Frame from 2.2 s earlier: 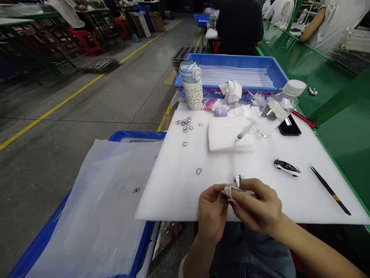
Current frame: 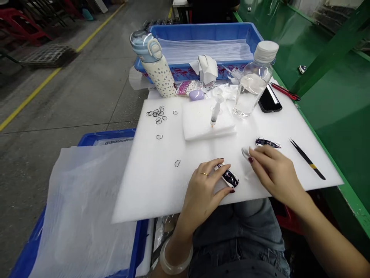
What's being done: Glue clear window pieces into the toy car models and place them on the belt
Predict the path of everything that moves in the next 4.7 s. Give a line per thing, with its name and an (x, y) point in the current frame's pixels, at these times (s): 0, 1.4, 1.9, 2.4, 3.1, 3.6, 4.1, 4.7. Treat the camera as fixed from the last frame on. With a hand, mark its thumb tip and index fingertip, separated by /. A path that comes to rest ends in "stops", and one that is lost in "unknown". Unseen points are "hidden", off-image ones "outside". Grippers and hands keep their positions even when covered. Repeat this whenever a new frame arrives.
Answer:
black and white toy car: (227, 175) outside outside outside hidden hidden hidden hidden
black and white toy car: (268, 144) hidden hidden (239, 190) (232, 181) (233, 182) (233, 183) (229, 178)
glue syringe: (216, 112) hidden hidden (240, 161) (271, 169) (270, 172) (295, 127) (214, 108)

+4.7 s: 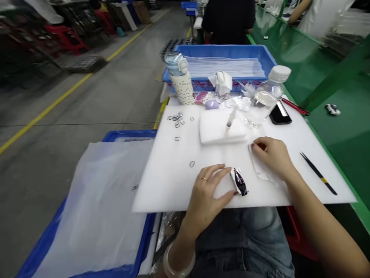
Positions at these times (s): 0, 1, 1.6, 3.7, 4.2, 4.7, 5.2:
white wiping cloth: (261, 164) (255, 202) (240, 182) (281, 171) (288, 100) (323, 94) (324, 110)
clear bottle with white cap: (267, 97) (267, 97) (267, 97) (267, 97) (267, 97) (342, 51) (317, 81)
clear black-rimmed window piece: (192, 164) (244, 180) (229, 183) (235, 179) (233, 182) stops
left hand: (230, 186)/(228, 168) (246, 180)/(251, 174) (234, 182)/(232, 178) (235, 179)/(235, 177) (232, 180)/(234, 177) (230, 180)/(232, 176) (233, 182)/(231, 175)
right hand: (255, 145)/(255, 148) (246, 181)/(246, 193) (242, 186)/(235, 182) (313, 151)/(310, 159) (292, 59)/(289, 60) outside/(368, 55) outside/(360, 67)

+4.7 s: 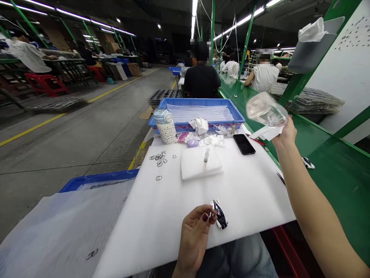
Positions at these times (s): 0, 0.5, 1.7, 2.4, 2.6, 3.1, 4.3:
white wiping cloth: (267, 133) (272, 143) (207, 207) (231, 207) (229, 206) (227, 206) (227, 212)
clear bottle with white cap: (267, 110) (261, 125) (234, 141) stops
clear black-rimmed window piece: (212, 214) (211, 214) (202, 212) (220, 214) (220, 213) hidden hidden
left hand: (208, 213)/(210, 209) (209, 214)/(210, 207) (208, 210)/(206, 207) (221, 219)/(224, 212) (220, 218)/(221, 210) (217, 218)/(216, 207) (218, 224)/(217, 201)
right hand: (287, 110)/(279, 113) (285, 117)/(279, 119) (215, 215)/(210, 216) (229, 206)/(222, 207) (227, 210)/(221, 209) (225, 211)/(221, 208) (229, 216)/(225, 212)

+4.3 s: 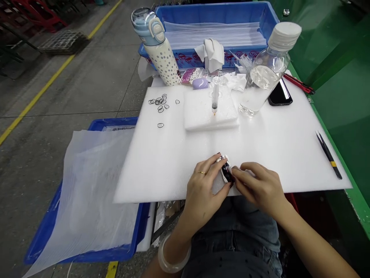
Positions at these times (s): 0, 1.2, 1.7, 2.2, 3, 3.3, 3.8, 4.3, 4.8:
black and white toy car: (226, 171) (364, 143) outside outside outside outside hidden hidden hidden
black and white toy car: outside outside outside outside (222, 177) (227, 180) (232, 174) stops
white wiping cloth: (238, 172) (297, 145) stops
glue syringe: (215, 98) hidden hidden hidden (214, 96) (244, 111) (290, 158) (272, 155) (274, 157)
right hand: (240, 176)/(235, 171) (365, 141)/outside unknown

